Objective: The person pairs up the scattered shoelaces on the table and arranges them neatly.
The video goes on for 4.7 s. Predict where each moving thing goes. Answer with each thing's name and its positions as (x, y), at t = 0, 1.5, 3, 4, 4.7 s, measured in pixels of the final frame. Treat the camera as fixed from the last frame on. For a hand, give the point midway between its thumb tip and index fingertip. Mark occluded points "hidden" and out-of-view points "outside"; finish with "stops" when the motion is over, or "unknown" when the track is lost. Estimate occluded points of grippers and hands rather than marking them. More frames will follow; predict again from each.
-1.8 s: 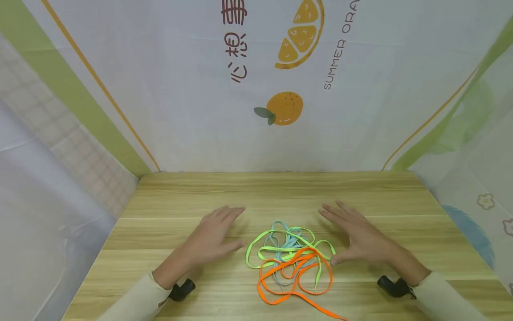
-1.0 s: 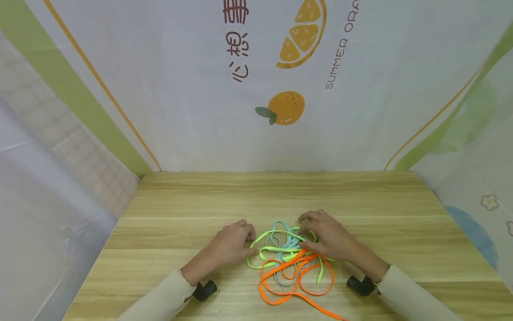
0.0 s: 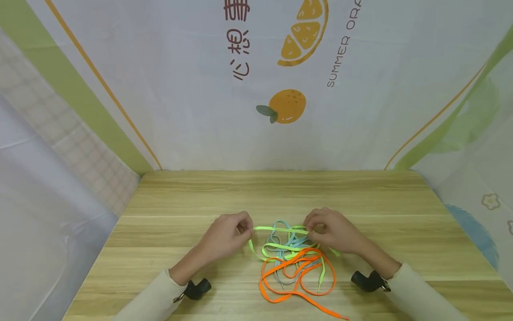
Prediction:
neon green shoelace: (279, 229) (289, 211) (290, 204) (289, 187) (285, 180)
left hand: (247, 233) (212, 217) (189, 203) (190, 189) (192, 182)
right hand: (305, 236) (352, 213) (387, 205) (379, 186) (368, 182)

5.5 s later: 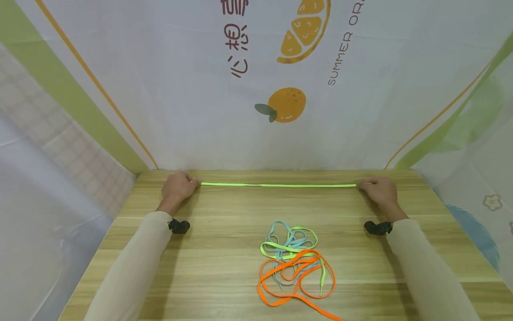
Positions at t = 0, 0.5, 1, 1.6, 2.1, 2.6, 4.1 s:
neon green shoelace: (289, 250) (289, 250) (289, 250) (289, 250) (289, 250) (289, 250) (284, 234)
left hand: (193, 184) (193, 184) (188, 183) (201, 180) (238, 207) (270, 241) (277, 239)
right hand: (357, 184) (356, 185) (360, 185) (356, 184) (326, 204) (296, 229) (281, 238)

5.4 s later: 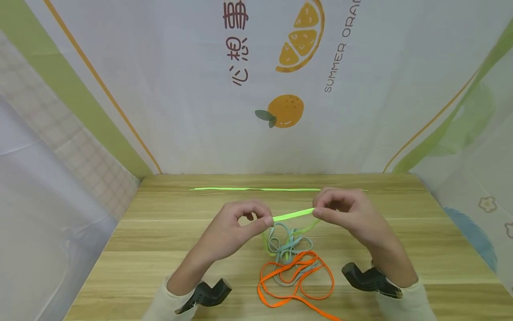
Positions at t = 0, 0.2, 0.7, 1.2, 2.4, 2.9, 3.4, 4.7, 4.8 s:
neon green shoelace: (293, 215) (291, 213) (287, 207) (287, 197) (288, 181) (288, 180) (289, 181) stops
left hand: (269, 226) (262, 224) (240, 211) (227, 202) (199, 184) (194, 183) (190, 184) stops
right hand: (313, 216) (315, 216) (324, 213) (339, 201) (370, 184) (375, 183) (380, 185) (385, 190) (384, 188)

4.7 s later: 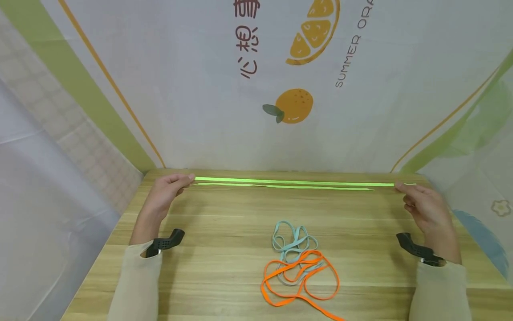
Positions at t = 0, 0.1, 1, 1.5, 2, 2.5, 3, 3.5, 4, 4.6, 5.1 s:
neon green shoelace: (295, 183) (295, 182) (289, 182) (286, 188) (284, 194) (284, 193) (282, 188) stops
right hand: (395, 190) (393, 188) (380, 186) (372, 189) (367, 191) (365, 187) (364, 185) (361, 189) (362, 191) (366, 193) (372, 194)

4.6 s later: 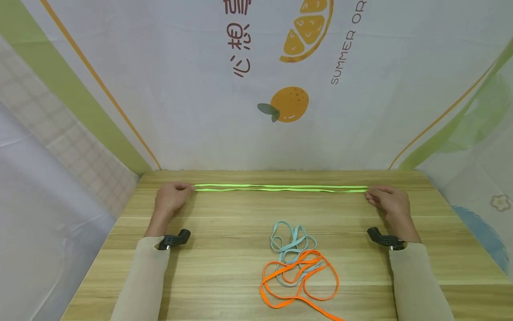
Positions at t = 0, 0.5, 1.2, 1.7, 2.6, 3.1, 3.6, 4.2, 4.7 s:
left hand: (188, 189) (184, 187) (215, 177) (247, 192) (274, 220) (275, 225) (275, 226) (279, 236) (283, 241)
right hand: (365, 191) (370, 192) (356, 182) (332, 188) (295, 217) (292, 230) (293, 233) (289, 234) (284, 231)

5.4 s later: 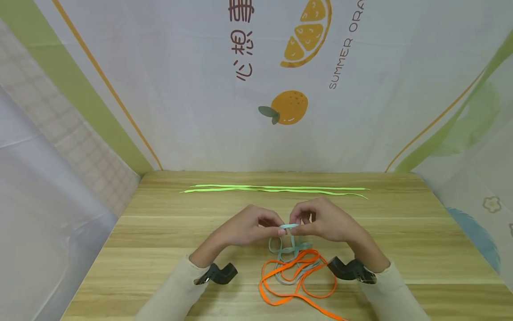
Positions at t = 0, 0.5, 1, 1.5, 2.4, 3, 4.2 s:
light blue shoelace: (289, 226) (289, 222) (289, 216) (292, 209) (296, 198) (292, 193) (290, 193)
left hand: (281, 235) (277, 229) (269, 222) (261, 215) (244, 204) (224, 194) (198, 191)
right hand: (287, 231) (293, 225) (303, 218) (315, 211) (345, 199) (353, 196) (374, 197)

